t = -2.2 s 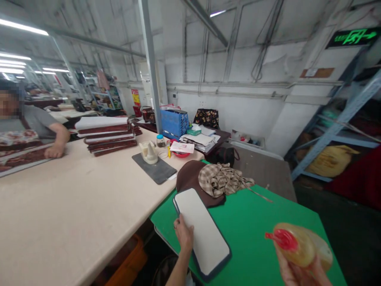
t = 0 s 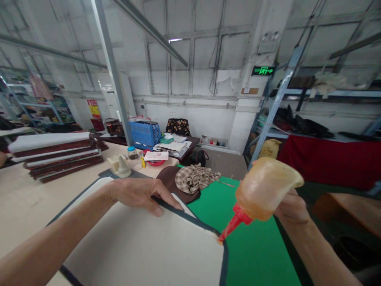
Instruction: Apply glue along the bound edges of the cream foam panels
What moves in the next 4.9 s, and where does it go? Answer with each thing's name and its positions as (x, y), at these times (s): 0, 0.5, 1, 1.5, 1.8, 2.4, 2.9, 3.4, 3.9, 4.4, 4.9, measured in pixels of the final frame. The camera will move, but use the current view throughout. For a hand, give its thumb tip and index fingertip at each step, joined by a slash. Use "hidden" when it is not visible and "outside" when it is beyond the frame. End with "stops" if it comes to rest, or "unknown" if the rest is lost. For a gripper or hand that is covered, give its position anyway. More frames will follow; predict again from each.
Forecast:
glue squeeze bottle with red nozzle: (264, 190) (274, 193) (273, 202) (270, 206) (268, 205) (265, 201) (253, 194) (240, 194) (231, 198) (234, 199) (239, 203)
cream foam panel with dark binding: (143, 242) (147, 258) (147, 257) (155, 246) (154, 237) (157, 221) (159, 219) (158, 220) (160, 219) (159, 219) (168, 212)
left hand: (164, 216)/(184, 214) (166, 215)/(185, 213) (165, 212)/(183, 207) (162, 207)/(179, 199) (160, 202)/(176, 194) (158, 197)/(171, 186) (156, 198)/(165, 185) (151, 199)/(160, 187) (151, 197)/(157, 184) (155, 191)/(158, 181) (164, 181)/(166, 171)
right hand: (269, 191)/(262, 172) (280, 196)/(281, 180) (280, 206)/(277, 192) (274, 210)/(273, 188) (273, 210)/(275, 196) (266, 205)/(273, 198) (254, 196)/(260, 194) (240, 196)/(246, 194) (232, 200)/(237, 197) (235, 203)/(238, 198) (241, 205)/(244, 198)

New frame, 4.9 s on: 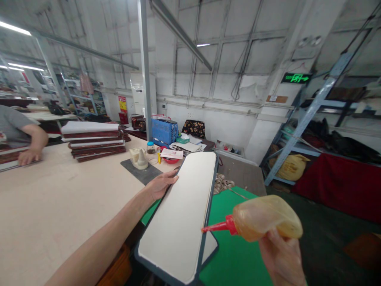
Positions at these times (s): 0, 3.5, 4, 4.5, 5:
glue squeeze bottle with red nozzle: (264, 218) (302, 238) (336, 214) (369, 241) outside
cream foam panel with dark binding: (182, 211) (204, 205) (198, 221) (202, 216) (204, 213)
left hand: (182, 179)/(183, 170) (208, 191)/(210, 189) (206, 197)/(213, 197) (213, 194)/(222, 188) (215, 178)/(220, 178)
right hand: (267, 221)/(268, 215) (315, 242)/(298, 233) (353, 222)/(348, 209) outside outside

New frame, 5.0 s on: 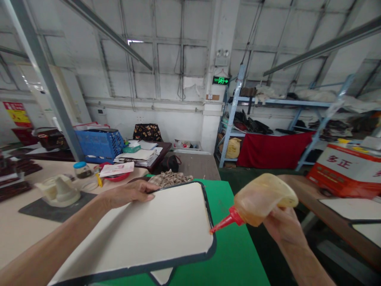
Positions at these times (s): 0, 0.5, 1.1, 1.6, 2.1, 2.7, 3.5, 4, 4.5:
glue squeeze bottle with red nozzle: (262, 199) (270, 202) (256, 201) (235, 200) (219, 205) (211, 212) (199, 236) (208, 181) (199, 207)
cream foam panel with dark binding: (146, 230) (150, 223) (157, 225) (151, 226) (146, 228) (147, 224) (142, 209) (146, 224) (147, 222)
left hand: (153, 187)/(162, 184) (159, 196)/(170, 190) (155, 205)/(166, 197) (148, 205)/(157, 200) (143, 201)/(151, 199) (141, 195)/(148, 194) (136, 187)/(138, 186) (139, 202)/(149, 194) (140, 203)/(148, 188)
right hand: (268, 203)/(265, 191) (274, 207)/(276, 196) (257, 204)/(262, 202) (236, 203)/(241, 197) (219, 205)/(225, 203) (212, 214)/(217, 208) (203, 235)/(206, 227) (208, 181)/(216, 175) (200, 209)/(207, 197)

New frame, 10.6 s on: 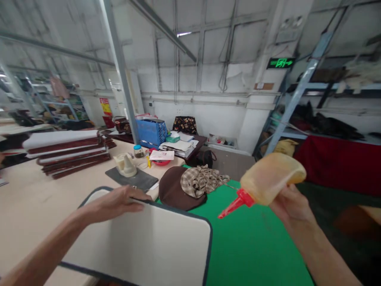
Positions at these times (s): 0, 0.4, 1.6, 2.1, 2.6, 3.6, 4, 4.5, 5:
glue squeeze bottle with red nozzle: (269, 180) (251, 207) (372, 255) (371, 256) (353, 264) (350, 260) (353, 257) (321, 239) (294, 229)
cream foam panel with dark binding: (143, 242) (132, 244) hidden hidden (142, 256) (151, 237) (164, 231) (175, 230) (175, 233)
left hand: (143, 207)/(150, 203) (143, 174)/(150, 186) unknown
right hand: (275, 183)/(272, 168) (259, 210)/(255, 187) outside/(366, 225) outside/(378, 243) outside/(378, 268) (363, 276)/(362, 242) (361, 268)/(368, 249) (324, 248)/(337, 238) (300, 237)/(308, 226)

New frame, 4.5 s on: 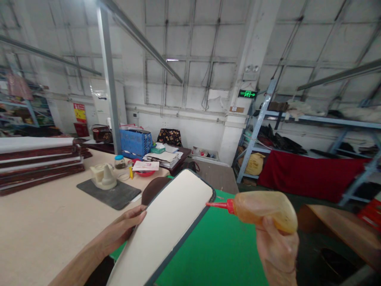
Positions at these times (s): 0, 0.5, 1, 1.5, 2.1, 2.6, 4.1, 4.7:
glue squeeze bottle with red nozzle: (263, 210) (250, 208) (241, 209) (234, 212) (235, 208) (233, 218) (237, 228) (230, 221)
cream foam panel with dark binding: (164, 226) (164, 230) (162, 232) (159, 240) (159, 240) (158, 238) hidden (165, 196)
right hand: (263, 214)/(271, 208) (252, 211)/(257, 204) (244, 211)/(247, 206) (238, 214)/(239, 205) (237, 209)/(241, 202) (236, 219)/(238, 210) (239, 229)/(246, 225) (232, 223)/(239, 219)

